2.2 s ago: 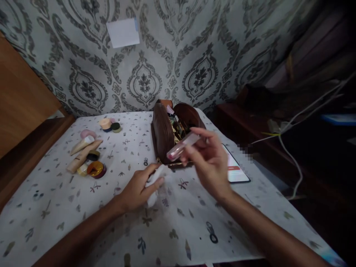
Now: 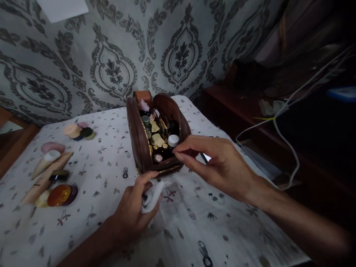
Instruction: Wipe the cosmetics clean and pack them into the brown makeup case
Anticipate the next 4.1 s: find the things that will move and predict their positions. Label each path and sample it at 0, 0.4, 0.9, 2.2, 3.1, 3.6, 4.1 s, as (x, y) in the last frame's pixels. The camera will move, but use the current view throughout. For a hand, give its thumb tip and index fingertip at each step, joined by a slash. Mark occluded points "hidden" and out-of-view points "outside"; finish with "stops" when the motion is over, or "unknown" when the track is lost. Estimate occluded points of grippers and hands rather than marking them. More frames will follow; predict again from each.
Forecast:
white wipe: (152, 197) (137, 205) (115, 223) (69, 169) (106, 197) (99, 192) (110, 186)
black jar with bronze lid: (60, 176) (60, 176) (60, 176) hidden (125, 189) (120, 203) (125, 188)
left hand: (156, 198)/(154, 173) (142, 204)/(145, 194) (116, 232)/(120, 213) (83, 171)/(79, 170) (109, 197)/(112, 190) (100, 189)/(107, 192) (112, 196)/(119, 177)
right hand: (177, 154)/(173, 158) (163, 188)/(163, 195) (120, 220)/(122, 226) (103, 212)/(103, 204) (105, 211)/(112, 198) (112, 221)/(105, 208) (115, 204)/(113, 184)

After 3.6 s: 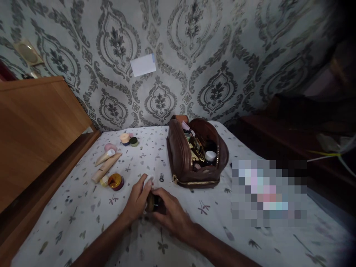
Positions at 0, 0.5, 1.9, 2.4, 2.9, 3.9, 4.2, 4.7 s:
white wipe: (149, 182) (154, 182) (156, 195) (147, 193) (155, 195) hidden hidden (193, 192)
black jar with bronze lid: (155, 203) (160, 191) (163, 189) (163, 187) (179, 185) (193, 147) (190, 152) (186, 155)
left hand: (151, 180)/(153, 186) (157, 189)/(159, 178) (158, 196)/(164, 188) (147, 179)/(150, 188) (156, 179)/(159, 180) (197, 189)/(206, 176) (197, 191)/(206, 175) (195, 193)/(204, 175)
right hand: (153, 212)/(150, 198) (157, 198)/(157, 181) (155, 196)/(157, 187) (169, 177)/(158, 185) (187, 177)/(173, 178) (203, 149)/(198, 145) (196, 153)/(194, 148) (194, 155)/(191, 153)

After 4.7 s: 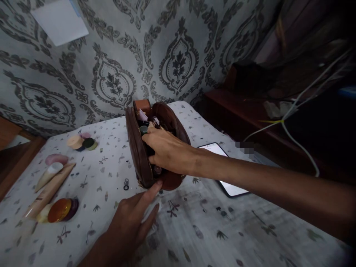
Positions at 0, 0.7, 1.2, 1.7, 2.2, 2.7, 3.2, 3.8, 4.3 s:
white wipe: (150, 210) (149, 209) (143, 213) (110, 236) (14, 228) (55, 211) (58, 207) (50, 213) (77, 266)
small cream-yellow jar: (44, 214) (44, 214) (44, 214) (44, 214) hidden hidden hidden hidden (100, 228)
red jar with shiny gold lid: (63, 210) (63, 210) (63, 210) (63, 210) (63, 210) (57, 215) (60, 225) stops
left hand: (155, 206)/(163, 181) (156, 205)/(162, 180) (148, 209)/(151, 186) (113, 237)/(117, 222) (24, 227)/(30, 212) (66, 212)/(59, 201) (62, 207)/(66, 194) (45, 219)/(50, 210) (78, 242)/(83, 242)
right hand: (153, 154)/(148, 153) (160, 138)/(158, 148) (190, 142)/(171, 147) (144, 208)/(130, 219) (102, 241)/(90, 254) (115, 236)/(102, 248) (118, 236)/(103, 247) (116, 238)/(102, 250) (86, 255)/(88, 248)

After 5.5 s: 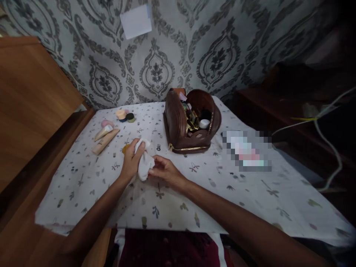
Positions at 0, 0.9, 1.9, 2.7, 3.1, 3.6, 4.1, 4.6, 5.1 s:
white wipe: (145, 162) (152, 177) (148, 171) (160, 170) (157, 175) (152, 159) (145, 158) (143, 158) (145, 162)
small cream-yellow jar: (146, 145) hidden (154, 153) (162, 150) (165, 148) (159, 148) (155, 156) (151, 160) (153, 160)
left hand: (146, 143)/(145, 149) (155, 159)/(156, 161) (143, 146)/(146, 155) (158, 173)/(156, 148) (154, 186)/(162, 159) (149, 160)/(147, 164) (148, 158)/(149, 154) (147, 153)/(149, 152) (146, 153)/(152, 152)
right hand: (147, 172)/(148, 165) (157, 165)/(148, 158) (157, 152)/(153, 150) (162, 149)/(160, 149) (166, 148)/(164, 146) (159, 150)/(158, 147) (151, 162)/(154, 153) (149, 169)/(152, 152) (149, 167)/(150, 153)

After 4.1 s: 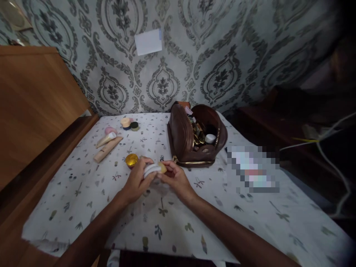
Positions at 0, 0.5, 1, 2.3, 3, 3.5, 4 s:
white wipe: (151, 170) (149, 170) (151, 175) (148, 169) (154, 176) (157, 173) (159, 171)
small cream-yellow jar: (162, 168) (158, 173) (161, 173) (159, 172) (163, 164) (213, 144) (202, 130)
left hand: (155, 171)/(155, 166) (154, 165)/(155, 164) (153, 165)/(158, 163) (154, 165)/(153, 168) (161, 174)/(159, 174) (163, 171)/(159, 172) (166, 170)/(161, 171)
right hand: (157, 175)/(160, 165) (156, 182)/(158, 163) (155, 180)/(156, 165) (155, 180)/(159, 167) (168, 166)/(164, 159) (214, 149)/(209, 133) (201, 134)/(201, 129)

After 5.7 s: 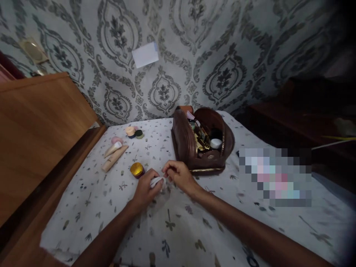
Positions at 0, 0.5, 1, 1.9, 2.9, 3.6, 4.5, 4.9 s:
white wipe: (157, 181) (126, 164) (108, 156) hidden (139, 170) (142, 166) (153, 161) (161, 173)
long peach cosmetic tube: (114, 159) (114, 159) (116, 154) (130, 161) stops
beige tube with white cap: (113, 149) (113, 149) (113, 149) hidden (158, 170) (160, 179) (160, 183) (165, 182)
left hand: (161, 179)/(159, 183) (124, 157)/(125, 154) (116, 158)/(110, 159) (120, 150)/(119, 144) (144, 158)/(144, 159) (152, 159)/(150, 167) (151, 164)/(156, 160) (160, 179)/(167, 164)
right hand: (167, 171)/(163, 173) (154, 170)/(151, 170) (153, 171)/(150, 173) (154, 172)/(150, 173) (149, 180)/(152, 174) (158, 189)/(157, 176) (159, 181)/(158, 188) (161, 171)/(161, 189)

